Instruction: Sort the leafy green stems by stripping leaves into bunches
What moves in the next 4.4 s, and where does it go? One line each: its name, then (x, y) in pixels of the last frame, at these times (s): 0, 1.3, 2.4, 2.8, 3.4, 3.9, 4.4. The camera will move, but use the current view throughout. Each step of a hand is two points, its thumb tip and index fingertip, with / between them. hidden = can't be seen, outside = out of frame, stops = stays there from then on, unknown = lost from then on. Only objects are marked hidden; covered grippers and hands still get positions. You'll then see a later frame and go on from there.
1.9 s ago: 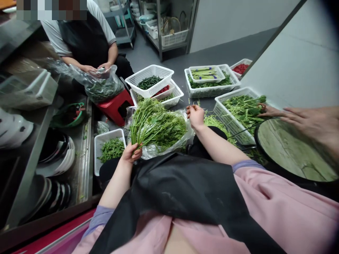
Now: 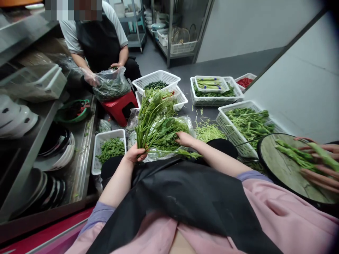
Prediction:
bunch of leafy green stems: (149, 119) (160, 123) (150, 119) (152, 121) (151, 122) (151, 122) (153, 124)
left hand: (144, 150)/(146, 152) (148, 153)/(149, 154) (142, 154)/(143, 156) (143, 154)/(143, 157) (143, 154)/(143, 156) (140, 153)/(140, 158) (147, 155)/(147, 156)
right hand: (176, 139)/(174, 136) (169, 127)/(167, 126) (181, 126)/(182, 126) (175, 120)/(173, 119) (189, 115)/(187, 115) (172, 116)/(171, 115) (168, 119)/(171, 118)

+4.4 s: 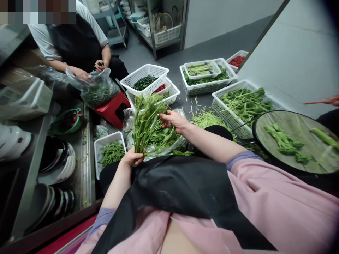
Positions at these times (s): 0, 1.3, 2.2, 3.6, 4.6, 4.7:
bunch of leafy green stems: (144, 123) (149, 124) (142, 123) (152, 124) (151, 118) (139, 118)
left hand: (143, 155)/(144, 155) (143, 151)/(146, 148) (142, 150)/(145, 148) (149, 147)/(152, 145) (152, 145)/(146, 151) (143, 146)/(144, 147)
right hand: (157, 116)/(161, 115) (177, 111)/(177, 114) (177, 107)/(177, 109) (174, 115)/(171, 114) unknown

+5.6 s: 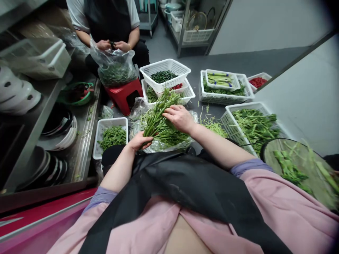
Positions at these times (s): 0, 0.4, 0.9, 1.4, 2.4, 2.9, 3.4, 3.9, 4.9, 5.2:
bunch of leafy green stems: (159, 116) (159, 115) (159, 114) (158, 112) (159, 114) (156, 113) (153, 109) (158, 109) (163, 111) (158, 113)
left hand: (154, 138)/(157, 134) (153, 137)/(156, 134) (150, 139)/(153, 137) (145, 142)/(149, 142) (147, 143)/(151, 143) (148, 140)/(152, 137) (148, 136)/(152, 133) (155, 131)/(154, 135) (161, 135)/(158, 136) (161, 134)/(161, 134)
right hand: (168, 116)/(164, 115) (169, 122)/(169, 125) (227, 91)/(217, 91) (180, 112)/(177, 110) (247, 83)/(241, 85) (177, 139)/(175, 136) (193, 125)/(186, 125) (189, 131)/(188, 127) (181, 128)/(179, 128) (175, 137)/(175, 140)

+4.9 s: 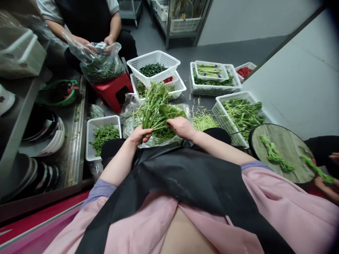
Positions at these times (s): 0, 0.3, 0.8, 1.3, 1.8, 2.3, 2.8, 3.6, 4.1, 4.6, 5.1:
bunch of leafy green stems: (153, 107) (149, 108) (149, 106) (152, 108) (150, 108) (147, 103) (147, 103) (150, 108) (155, 111) (156, 110) (159, 113)
left hand: (154, 131)/(150, 132) (153, 130)/(154, 130) (156, 130)/(154, 130) (155, 130)/(152, 132) (154, 129)/(152, 131) (145, 126)/(147, 131) (144, 129)/(145, 134) (148, 133)/(149, 134) (152, 133)/(153, 135) (154, 133)/(152, 135) (156, 134)/(155, 137)
right hand: (173, 122)/(171, 122) (168, 132)/(168, 135) (171, 124)/(174, 127) (167, 120)/(167, 120) (156, 131)/(158, 134) (176, 113)/(172, 110) (176, 122)/(174, 123) (186, 110)/(185, 114) (167, 132)/(168, 134) (170, 128)/(174, 129) (160, 132)/(160, 133)

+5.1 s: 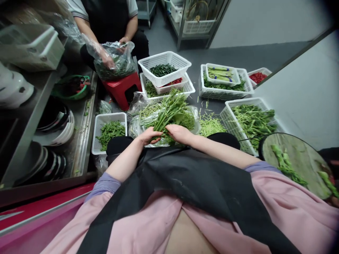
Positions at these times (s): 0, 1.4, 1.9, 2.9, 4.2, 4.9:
bunch of leafy green stems: (168, 111) (163, 105) (162, 103) (166, 108) (168, 105) (164, 112)
right hand: (167, 131)/(166, 132) (186, 119)/(185, 120) (189, 117)/(192, 119) (184, 118)/(186, 121) (169, 134)/(176, 133) unknown

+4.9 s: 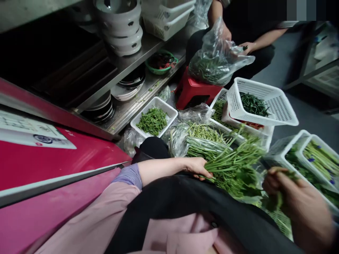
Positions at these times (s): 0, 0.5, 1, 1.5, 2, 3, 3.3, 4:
bunch of leafy green stems: (236, 161) (224, 170) (244, 152) (238, 145) (238, 148) (246, 152) (247, 153) (240, 157)
left hand: (213, 180)/(209, 177) (213, 174)/(207, 172) (217, 168)/(213, 164) (217, 162)/(212, 165) (218, 170)/(212, 166) (221, 175)/(209, 168) stops

